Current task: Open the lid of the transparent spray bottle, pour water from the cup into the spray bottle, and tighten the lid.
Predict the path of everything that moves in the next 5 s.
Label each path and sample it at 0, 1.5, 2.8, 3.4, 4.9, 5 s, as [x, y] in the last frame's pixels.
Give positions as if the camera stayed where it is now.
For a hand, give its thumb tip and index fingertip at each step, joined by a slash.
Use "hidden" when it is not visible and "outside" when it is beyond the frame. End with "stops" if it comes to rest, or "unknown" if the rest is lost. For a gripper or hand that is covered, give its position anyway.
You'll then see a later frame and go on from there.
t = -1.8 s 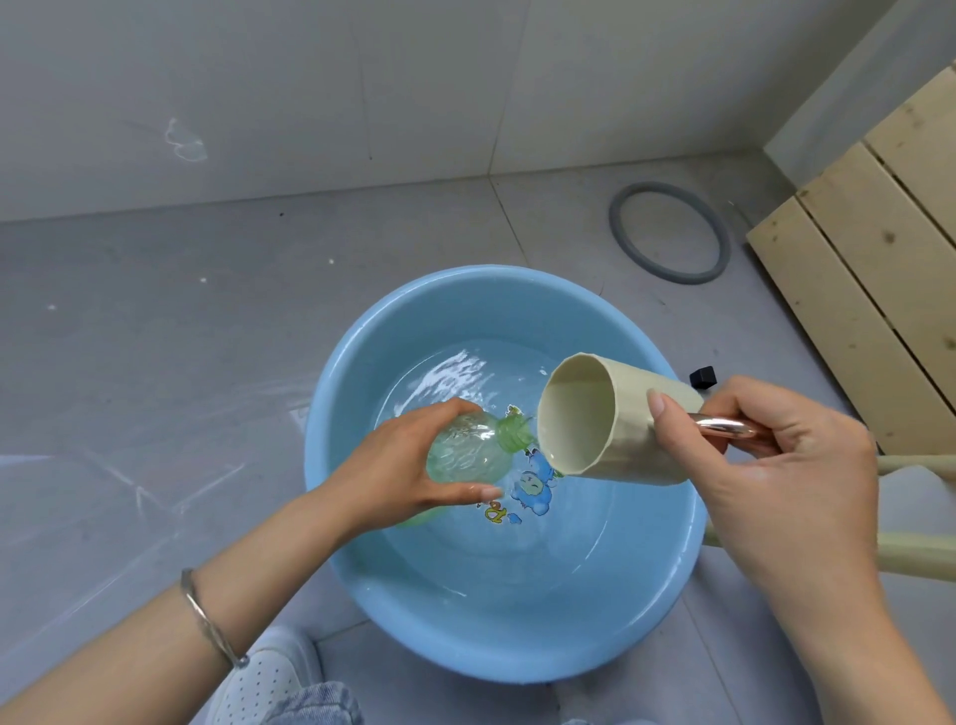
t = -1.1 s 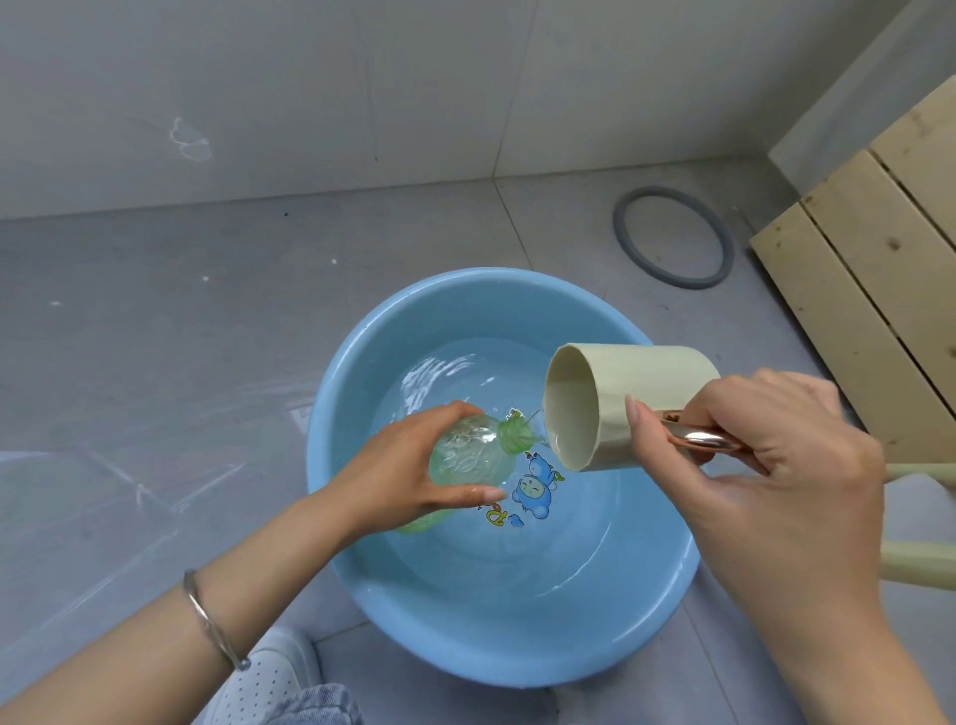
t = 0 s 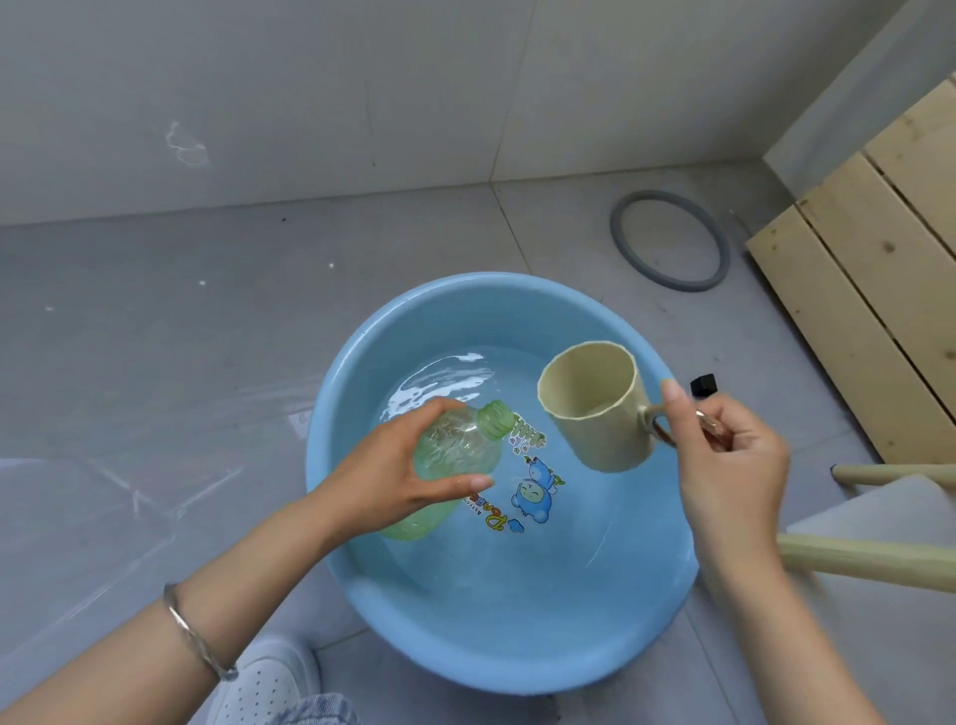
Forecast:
transparent yellow-green bottle: [448, 457] [443, 453] [456, 459] [457, 460] [432, 458] [428, 459]
cream cup with copper handle: [597, 405] [596, 418] [610, 403] [617, 397] [575, 451] [565, 450]
left hand: [496, 482]/[479, 420] [489, 478]/[469, 413] [499, 492]/[480, 425] [499, 494]/[482, 422] [478, 477]/[458, 411] [477, 475]/[455, 413]
right hand: [663, 383]/[680, 445] [682, 412]/[710, 467] [642, 410]/[686, 461] [632, 409]/[674, 464] [566, 459]/[586, 478] [555, 465]/[574, 483]

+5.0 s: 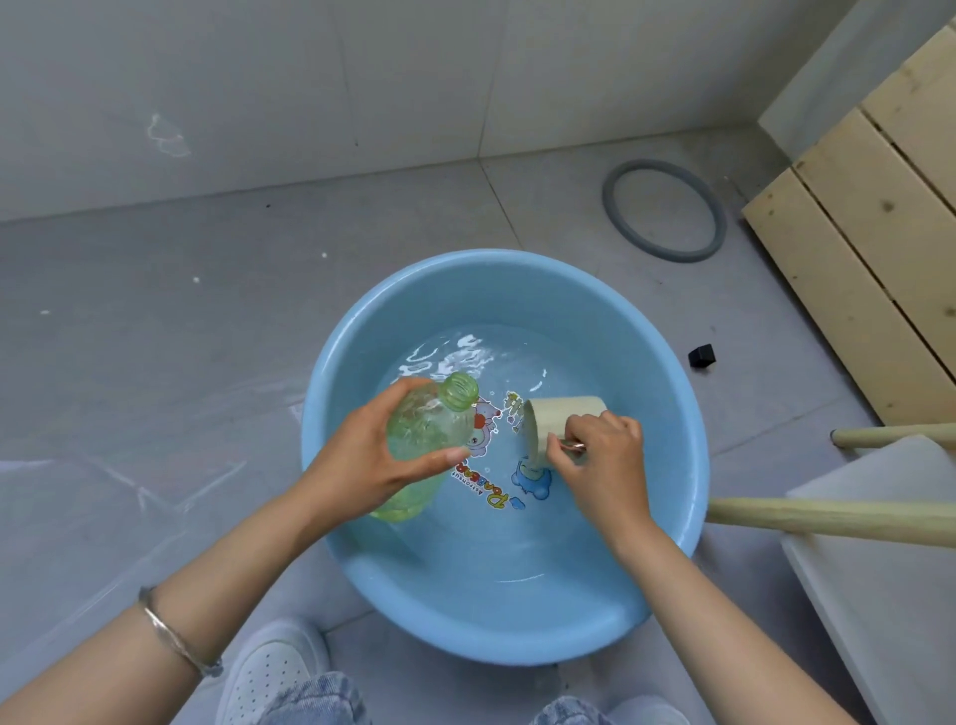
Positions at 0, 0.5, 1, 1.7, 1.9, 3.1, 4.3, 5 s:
transparent yellow-green bottle: [423, 439] [417, 438] [435, 441] [452, 450] [452, 450] [451, 452] [440, 453] [436, 452]
cream cup with copper handle: [563, 426] [501, 457] [578, 412] [585, 410] [586, 407] [617, 382] [586, 412] [546, 432]
left hand: [472, 452]/[449, 392] [467, 447]/[445, 390] [485, 463]/[463, 400] [502, 484]/[487, 415] [502, 481]/[482, 412] [502, 485]/[485, 412] [488, 472]/[467, 409] [487, 469]/[462, 409]
right hand: [553, 441]/[572, 458] [527, 441]/[561, 474] [660, 412]/[688, 462] [656, 407]/[693, 462] [646, 410]/[677, 454] [637, 405]/[677, 456] [604, 408]/[626, 438] [543, 436]/[568, 457]

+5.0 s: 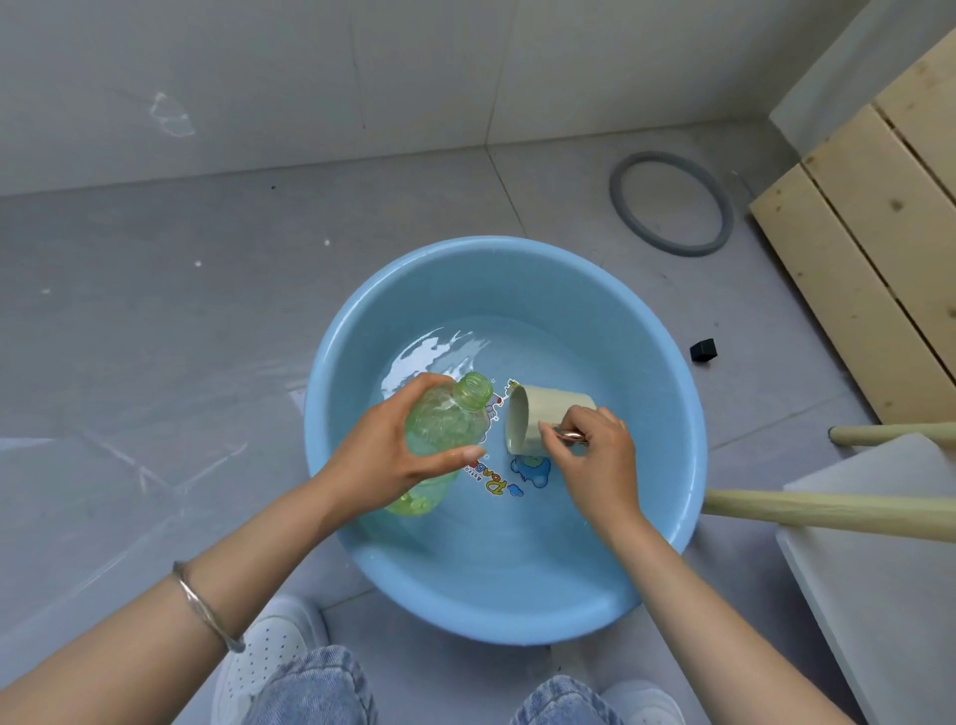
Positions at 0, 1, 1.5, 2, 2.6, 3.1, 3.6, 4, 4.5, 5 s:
cream cup with copper handle: [547, 420] [593, 375] [601, 364] [608, 348] [596, 383] [569, 421] [531, 424] [589, 382] [584, 373] [586, 366]
left hand: [488, 453]/[465, 394] [504, 463]/[480, 392] [501, 461]/[482, 391] [506, 464]/[486, 393] [497, 461]/[478, 394] [492, 458]/[470, 396] [487, 454]/[466, 390] [497, 461]/[481, 393] stops
right hand: [543, 424]/[568, 445] [636, 387]/[678, 441] [627, 383]/[662, 438] [607, 384]/[643, 443] [647, 372]/[669, 417] [561, 427]/[582, 445] [565, 408]/[596, 443] [666, 384]/[697, 433] [632, 389]/[664, 438] [605, 385]/[642, 433]

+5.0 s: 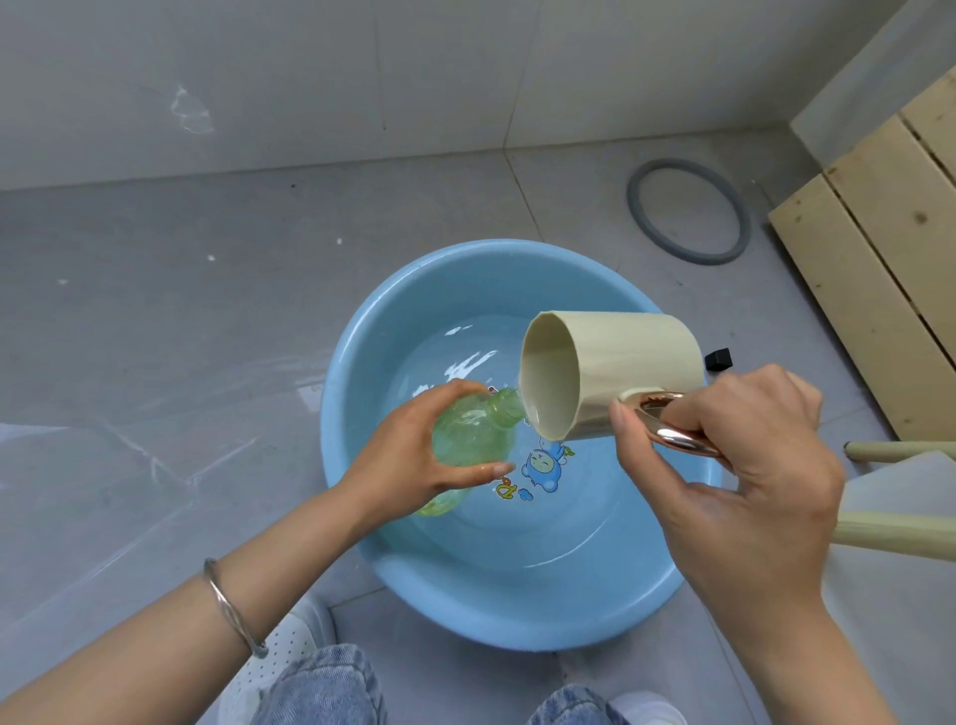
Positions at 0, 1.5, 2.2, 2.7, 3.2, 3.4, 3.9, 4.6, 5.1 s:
cream cup with copper handle: [609, 374] [579, 435] [608, 386] [616, 379] [613, 364] [612, 360] [619, 388] [588, 443] [607, 390]
right hand: [629, 393]/[665, 443] [572, 436]/[598, 449] [691, 393]/[720, 445] [648, 399]/[684, 452] [625, 394]/[655, 449] [618, 399]/[656, 459] [654, 391]/[675, 429] [601, 440]/[628, 464] [680, 407]/[709, 453]

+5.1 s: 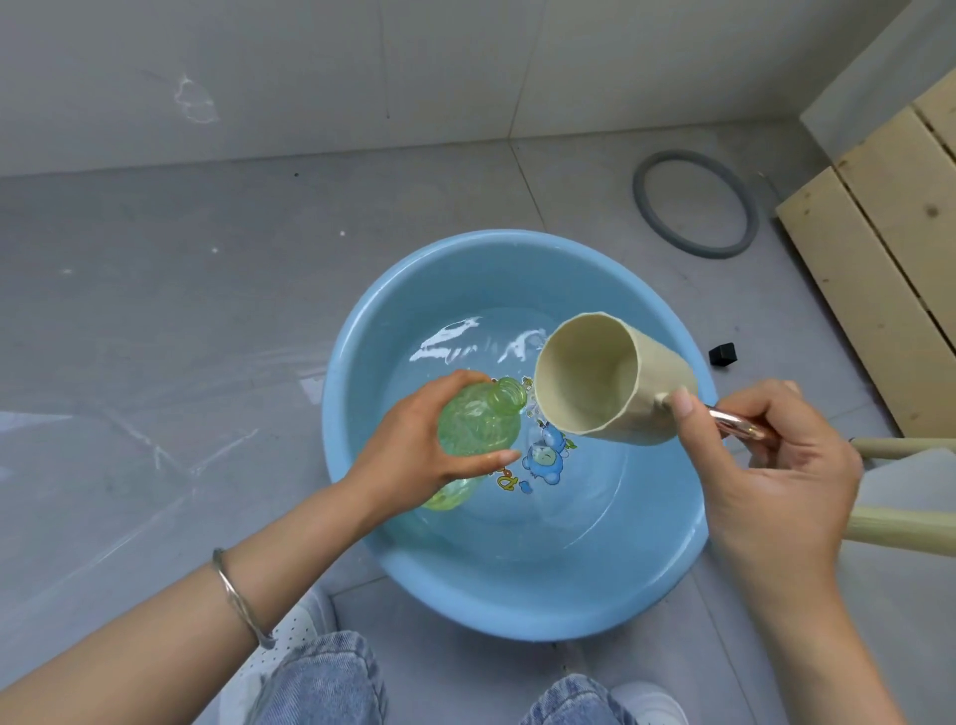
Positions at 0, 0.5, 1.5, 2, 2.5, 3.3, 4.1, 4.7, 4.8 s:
transparent yellow-green bottle: [472, 431] [475, 433] [482, 414] [659, 308] hidden hidden hidden hidden hidden
cream cup with copper handle: [611, 378] [617, 362] [689, 343] [900, 338] hidden hidden hidden hidden hidden
left hand: [527, 460]/[499, 389] [526, 462]/[504, 390] [547, 443]/[511, 357] [820, 349]/[724, 180] unknown
right hand: [685, 398]/[713, 444] [630, 385]/[667, 442] [681, 379]/[709, 433] outside unknown

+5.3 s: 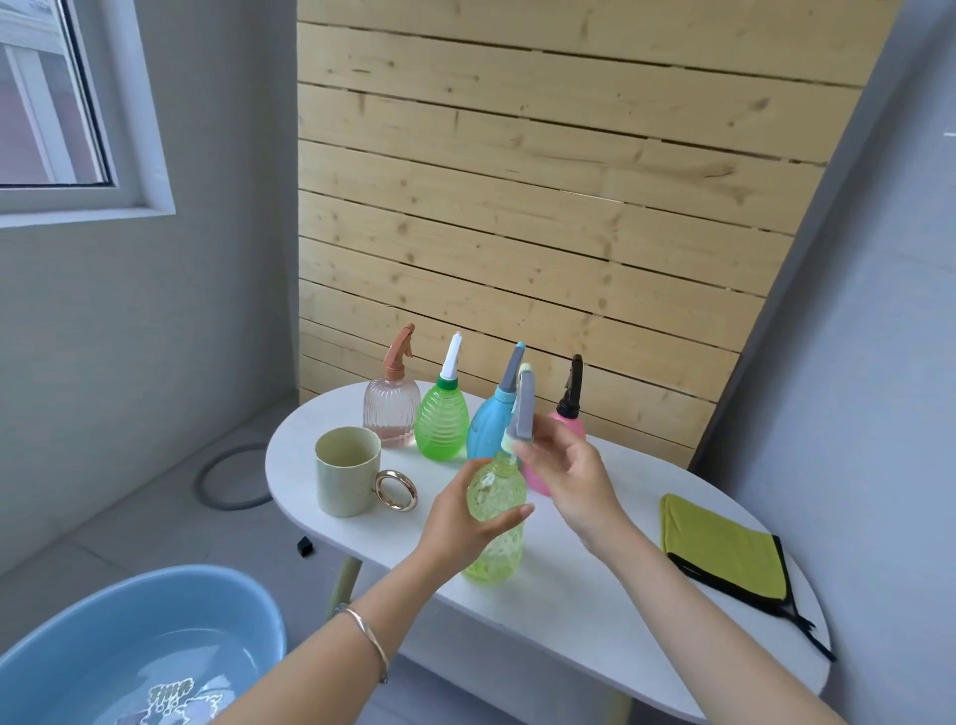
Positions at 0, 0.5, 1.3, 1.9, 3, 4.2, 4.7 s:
grey and pale green spray lid: [521, 408] [513, 426] [523, 428] [521, 427] [495, 428] [506, 425] [507, 423]
left hand: [529, 507]/[494, 463] [531, 507]/[504, 466] [524, 417]/[536, 409] [517, 411]/[531, 402] [471, 403]/[502, 414] [474, 459]/[489, 449] [510, 526]/[493, 467]
right hand: [513, 445]/[511, 424] [496, 464]/[495, 442] [493, 458]/[507, 454] [530, 461]/[538, 462] [496, 460]/[493, 438] [495, 462]/[498, 438] [492, 468]/[493, 444]

